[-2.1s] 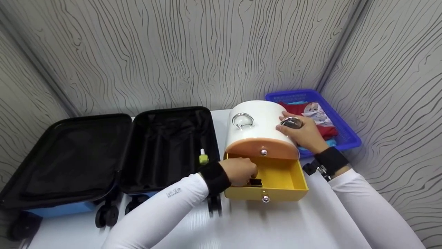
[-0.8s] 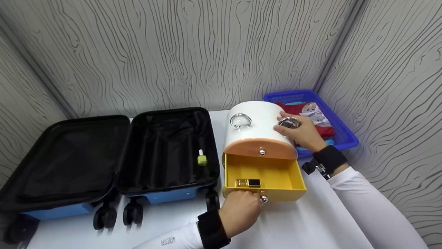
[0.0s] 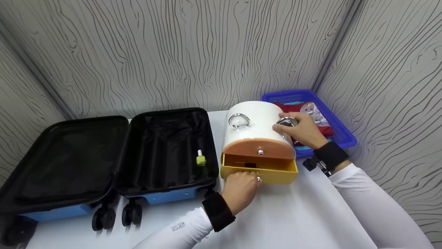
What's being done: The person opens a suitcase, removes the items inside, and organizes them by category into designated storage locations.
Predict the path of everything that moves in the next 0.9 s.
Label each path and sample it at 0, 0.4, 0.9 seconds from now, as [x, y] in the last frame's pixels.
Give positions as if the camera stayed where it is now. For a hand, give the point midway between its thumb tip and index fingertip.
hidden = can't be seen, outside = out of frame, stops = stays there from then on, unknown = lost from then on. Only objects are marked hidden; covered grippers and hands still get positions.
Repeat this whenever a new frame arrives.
left hand: [259, 189] [256, 174] [255, 185]

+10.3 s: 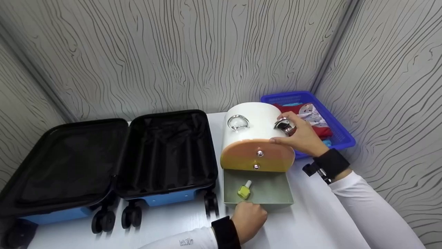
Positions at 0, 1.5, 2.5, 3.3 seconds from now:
gray-green drawer: [258, 190] [265, 177] [249, 168] [249, 168]
left hand: [259, 222] [259, 183] [240, 146] unknown
right hand: [279, 136] [279, 134] [284, 147] unknown

